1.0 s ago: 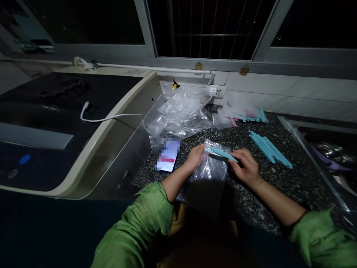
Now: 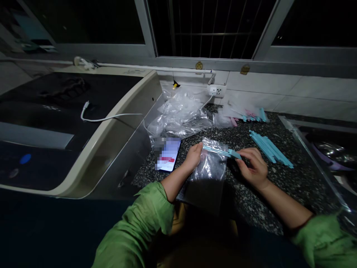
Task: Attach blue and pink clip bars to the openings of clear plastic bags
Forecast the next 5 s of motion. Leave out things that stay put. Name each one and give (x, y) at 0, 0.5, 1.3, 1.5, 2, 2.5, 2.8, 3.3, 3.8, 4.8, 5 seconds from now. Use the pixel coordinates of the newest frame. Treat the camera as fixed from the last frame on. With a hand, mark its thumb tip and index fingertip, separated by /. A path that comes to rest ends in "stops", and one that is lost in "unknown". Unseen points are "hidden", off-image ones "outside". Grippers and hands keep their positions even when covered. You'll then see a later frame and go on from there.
blue hinged clip bar: (224, 153) (229, 153) (238, 153) (240, 153) (241, 152) (240, 150) (240, 149) (240, 148) (240, 148) (241, 153) (240, 154)
left hand: (203, 141)/(204, 151) (202, 140)/(203, 150) (201, 138)/(202, 149) (200, 138)/(202, 148) (199, 138)/(201, 147) (198, 138)/(201, 147) (197, 137)/(200, 147) (195, 138)/(200, 146) (195, 137)/(200, 146) (199, 139)/(200, 149) (199, 139)/(200, 149)
right hand: (236, 158)/(235, 154) (243, 158)/(242, 154) (247, 156)/(247, 152) (247, 156)/(248, 151) (249, 155)/(253, 150) (253, 153)/(254, 146) (255, 151)/(253, 146) (256, 150)/(255, 147) (256, 149)/(255, 147) (239, 154)/(240, 150) (237, 154)/(238, 152)

